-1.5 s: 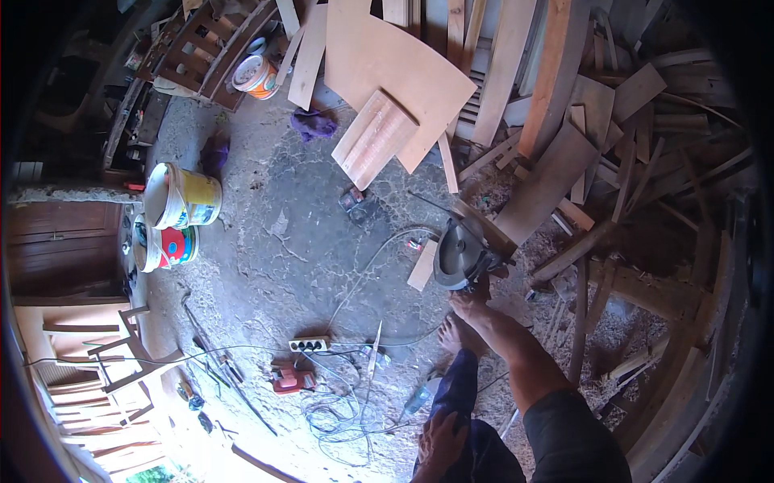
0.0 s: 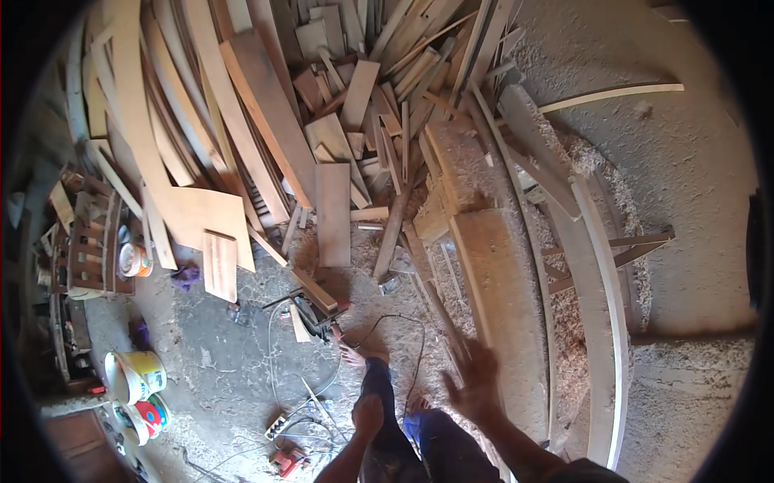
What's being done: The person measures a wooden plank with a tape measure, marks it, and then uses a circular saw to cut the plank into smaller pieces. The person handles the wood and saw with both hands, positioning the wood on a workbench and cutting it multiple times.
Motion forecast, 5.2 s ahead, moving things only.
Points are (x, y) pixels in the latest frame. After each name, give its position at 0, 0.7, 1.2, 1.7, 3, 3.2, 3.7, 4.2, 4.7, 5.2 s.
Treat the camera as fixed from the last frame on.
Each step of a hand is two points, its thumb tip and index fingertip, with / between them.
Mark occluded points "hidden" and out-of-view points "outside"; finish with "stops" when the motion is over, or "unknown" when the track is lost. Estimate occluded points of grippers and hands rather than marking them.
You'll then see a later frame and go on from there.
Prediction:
long narrow wooden strip: (480, 316) (480, 316) (480, 316) (501, 426) (502, 426) (514, 458) outside outside outside outside
left hand: (382, 397)/(379, 397) (436, 224)/(442, 235) (392, 258)/(392, 266) (484, 421)/(471, 424) (502, 467)/(497, 463) outside/(509, 477) outside outside outside outside
right hand: (443, 376)/(452, 349) (489, 374)/(510, 347) (482, 373)/(507, 343) (547, 445)/(559, 430) outside/(535, 471) outside/(538, 468) outside/(545, 464) outside outside outside

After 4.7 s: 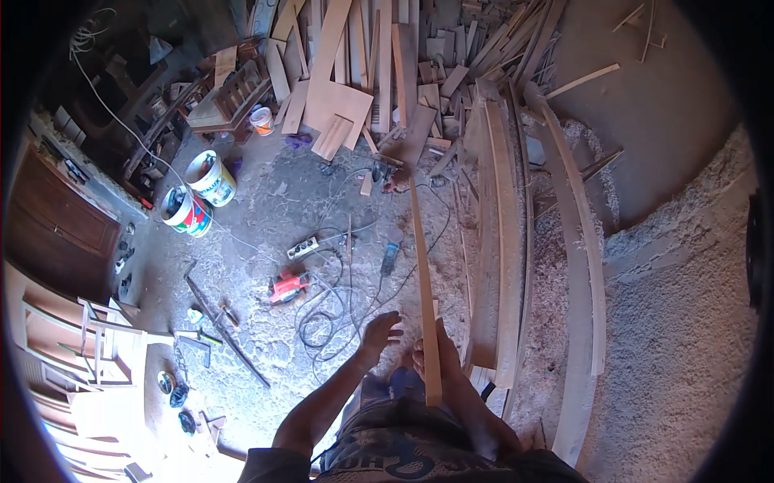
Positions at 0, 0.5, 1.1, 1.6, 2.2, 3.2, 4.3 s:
long narrow wooden strip: (424, 284) (374, 306) (270, 415) (185, 394) (172, 333) (149, 334) (147, 336)
left hand: (392, 314)/(397, 314) (359, 354)/(348, 343) outside/(204, 471) (207, 477)/(216, 471) (204, 444)/(212, 443) (117, 378)/(119, 377) (130, 320)/(129, 319)
right hand: (440, 320)/(422, 339) (379, 312)/(362, 320) (335, 324)/(313, 307) (226, 396)/(230, 386) (185, 356)/(197, 362) (150, 344)/(158, 342) (146, 342)/(152, 337)

